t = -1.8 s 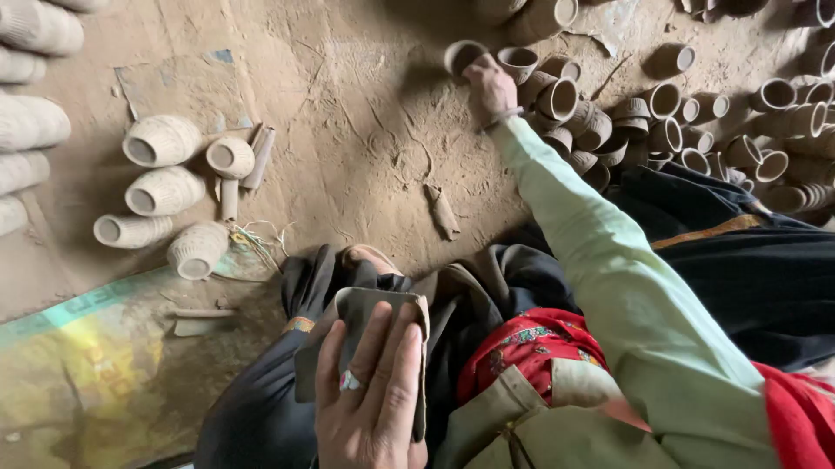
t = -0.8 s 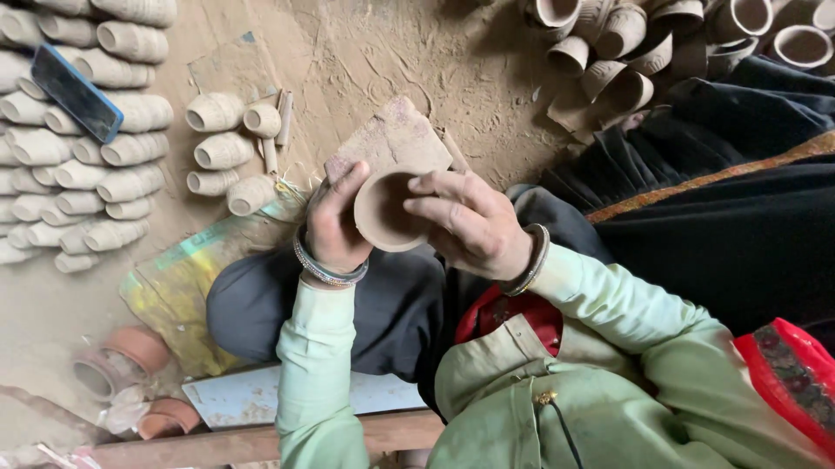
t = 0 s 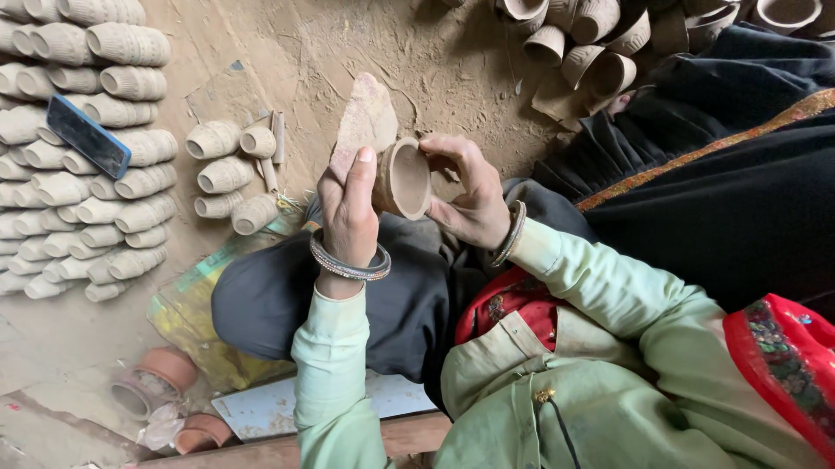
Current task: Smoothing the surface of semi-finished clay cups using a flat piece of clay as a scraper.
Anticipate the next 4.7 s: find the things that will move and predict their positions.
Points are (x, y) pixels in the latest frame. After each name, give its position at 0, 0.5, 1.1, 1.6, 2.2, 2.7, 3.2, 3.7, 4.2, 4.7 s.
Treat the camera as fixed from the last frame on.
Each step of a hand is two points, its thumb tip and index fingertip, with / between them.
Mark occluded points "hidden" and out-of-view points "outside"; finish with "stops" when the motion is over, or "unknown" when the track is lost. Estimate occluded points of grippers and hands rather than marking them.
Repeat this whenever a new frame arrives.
small patterned clay cup: (401, 179) (399, 143) (390, 147) (391, 143) (399, 148) (403, 146) (430, 163) (417, 158) (439, 148) (451, 126)
flat clay-colored scraper sheet: (365, 133) (338, 136) (339, 133) (347, 129) (345, 130) (350, 132) (395, 109) (389, 108) (378, 126) (412, 118)
left hand: (365, 154)/(375, 139) (338, 170)/(327, 143) (347, 170)/(336, 140) (342, 146)/(352, 132) (343, 162)/(341, 126) (351, 156)/(351, 128) (411, 100)/(390, 49) (374, 103)/(385, 58) (423, 105)/(401, 64) (424, 125)/(418, 86)
right hand: (413, 196)/(429, 141) (440, 159)/(413, 149) (425, 167)/(400, 154) (418, 172)/(403, 164) (429, 171)/(412, 142) (417, 182)/(404, 151) (423, 194)/(421, 175) (433, 192)/(428, 169) (432, 177)/(433, 162) (439, 162)/(438, 141)

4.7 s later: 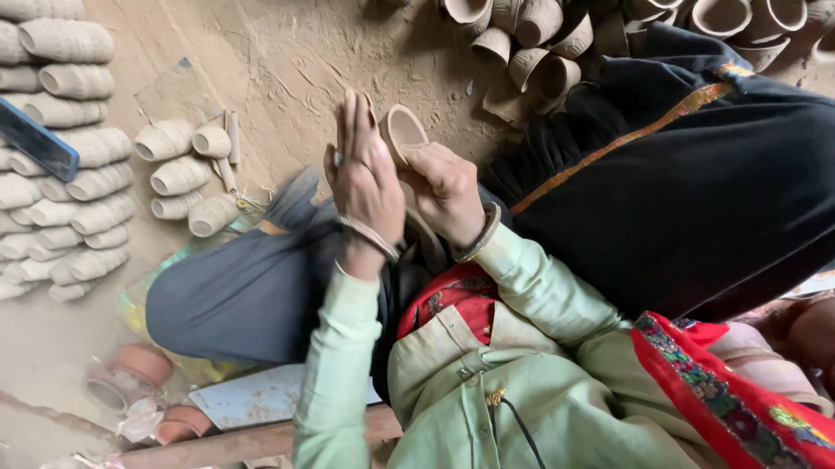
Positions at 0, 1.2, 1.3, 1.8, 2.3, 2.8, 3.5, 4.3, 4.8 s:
small patterned clay cup: (404, 138) (379, 175) (375, 178) (374, 180) (372, 182) (372, 195) (379, 185) (387, 174) (399, 177)
flat clay-colored scraper sheet: (365, 130) (339, 120) (327, 120) (343, 194) (322, 118) (299, 177) (364, 186) (332, 192) (345, 161)
left hand: (377, 138)/(370, 95) (362, 115)/(338, 61) (350, 112)/(344, 61) (438, 165)/(417, 98) (342, 107)/(318, 55) (260, 158)/(257, 105) (412, 159)/(382, 102) (285, 189)/(292, 125) (365, 146)/(336, 93)
right hand: (395, 174)/(392, 154) (383, 211)/(376, 193) (382, 214)/(377, 194) (392, 214)/(387, 199) (385, 215)/(377, 205) (402, 222)/(389, 205) (417, 185)/(405, 172) (413, 200)/(396, 174) (406, 208)/(410, 204)

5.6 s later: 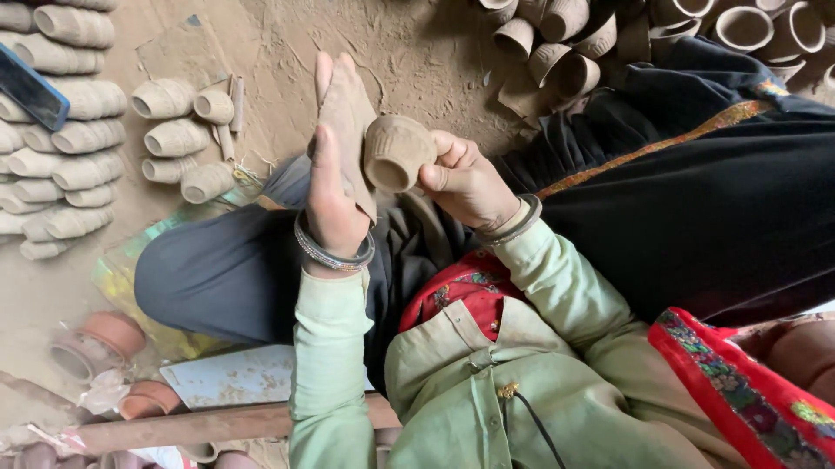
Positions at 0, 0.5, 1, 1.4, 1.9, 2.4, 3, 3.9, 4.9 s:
small patterned clay cup: (398, 152) (392, 157) (399, 151) (395, 152) (395, 162) (381, 189) (391, 162) hidden hidden
flat clay-colored scraper sheet: (347, 133) (337, 108) (345, 136) (347, 128) (355, 131) (371, 146) (365, 164) (414, 210) (416, 140)
left hand: (320, 127)/(331, 67) (354, 101)/(338, 45) (313, 117)/(324, 64) (330, 137)/(338, 78) (367, 127)/(365, 78) (325, 128)/(364, 90) (329, 131)/(353, 91) (477, 232)/(486, 200) (438, 160)/(424, 109)
right hand: (424, 172)/(401, 148) (406, 183)/(403, 169) (416, 182)/(402, 150) (415, 185)/(401, 152) (398, 194)/(390, 172) (411, 210)/(394, 192) (419, 161)/(399, 125) (418, 178)/(397, 178) (419, 165)/(417, 169)

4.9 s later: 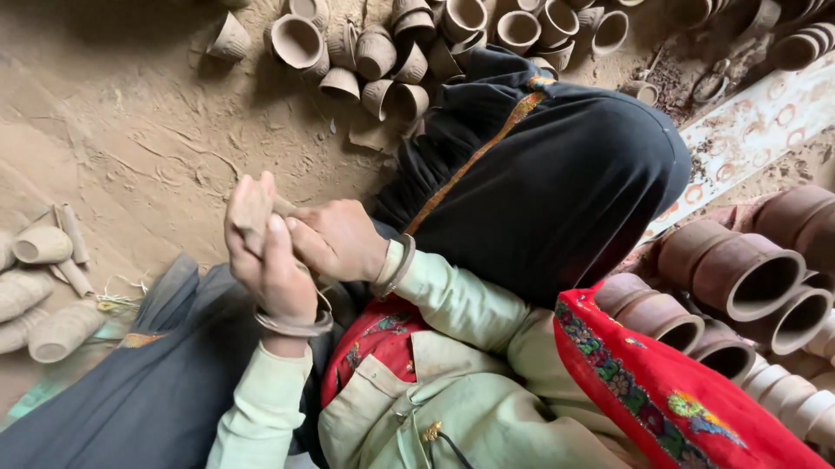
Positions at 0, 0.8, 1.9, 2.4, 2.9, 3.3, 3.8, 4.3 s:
flat clay-colored scraper sheet: (257, 219) (262, 218) (229, 288) (277, 242) (245, 295) (278, 250) (278, 273) (287, 253)
left hand: (288, 230)/(255, 189) (289, 230)/(261, 185) (306, 257)/(273, 197) (267, 220)/(247, 183) (348, 269)/(337, 226) (259, 212)/(246, 173) (294, 255)/(270, 218) (251, 198)/(266, 181)
right hand: (290, 233)/(294, 235) (294, 228)/(299, 236) (281, 248)/(259, 232) (298, 249)/(314, 246) (315, 237)/(313, 244) (304, 265)/(293, 242) (317, 260)/(312, 257) (326, 208)/(293, 256)

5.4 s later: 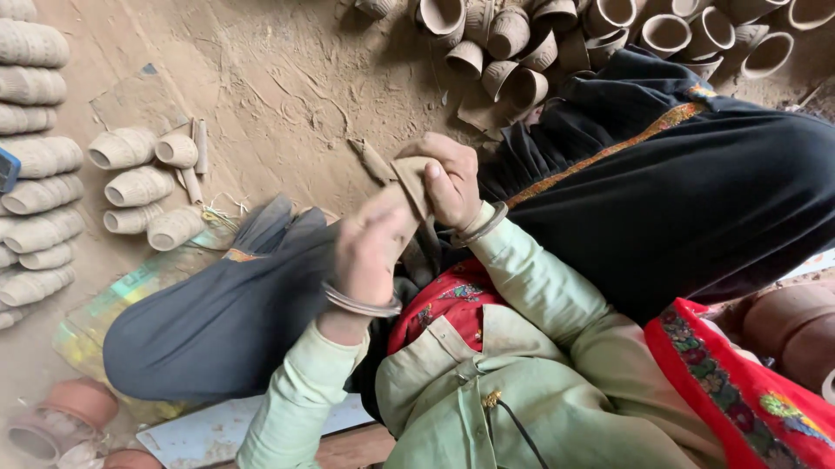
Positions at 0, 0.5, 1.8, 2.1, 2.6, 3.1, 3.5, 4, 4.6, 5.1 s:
small patterned clay cup: (417, 182) (399, 172) (423, 168) (421, 183) (414, 167) (425, 174) (446, 156) (439, 155) (452, 103) (446, 94)
flat clay-colored scraper sheet: (397, 215) (394, 228) (385, 225) (342, 201) (362, 218) (346, 179) (426, 221) (316, 216) (286, 179) (318, 184)
left hand: (414, 220)/(423, 189) (413, 208)/(403, 192) (445, 227)/(433, 191) (399, 220)/(414, 184) (420, 197)/(412, 167) (406, 209)/(423, 182) (428, 219)/(446, 195) (287, 218)/(283, 168) (295, 185)/(300, 149) (316, 194)/(313, 165)
right hand: (427, 162)/(399, 163) (395, 164)/(387, 155) (430, 138)/(407, 159) (414, 139)/(400, 161) (429, 122)/(407, 145) (417, 127)/(397, 154) (456, 123)/(427, 143) (450, 107)/(399, 159) (451, 109)/(460, 54) (418, 148)/(407, 106)

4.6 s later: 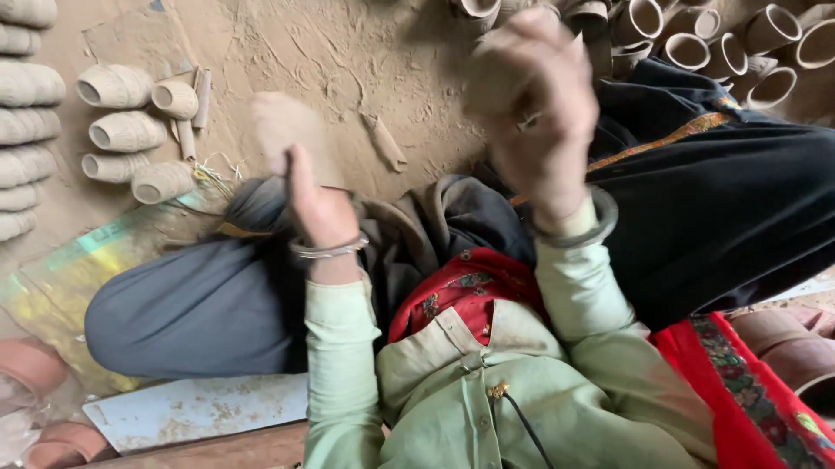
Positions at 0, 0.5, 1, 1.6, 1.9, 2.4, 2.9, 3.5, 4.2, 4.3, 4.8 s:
small patterned clay cup: (496, 81) (491, 71) (450, 167) (419, 153) (446, 168) (471, 165) (454, 145) (470, 142) (443, 143) (432, 144) (422, 144)
flat clay-colored scraper sheet: (295, 141) (326, 152) (317, 176) (312, 185) (273, 175) (342, 149) (431, 190) (317, 101) (378, 169) (377, 177) (393, 170)
left hand: (305, 147)/(312, 112) (324, 161)/(322, 132) (282, 190)/(291, 148) (297, 199)/(292, 165) (299, 200)/(232, 165) (400, 228)/(418, 202) (440, 209)/(439, 177) (360, 149)/(384, 103) (448, 190)/(454, 147) (450, 187)/(450, 135) (419, 171)/(421, 152)
right hand: (489, 88)/(519, 30) (448, 125)/(452, 75) (459, 104)/(408, 172) (444, 128)/(393, 134) (459, 126)/(408, 152) (478, 122)/(441, 153) (483, 125)/(437, 130) (482, 103)/(440, 127) (455, 109)/(421, 124) (453, 109)/(419, 125) (415, 132)/(413, 120)

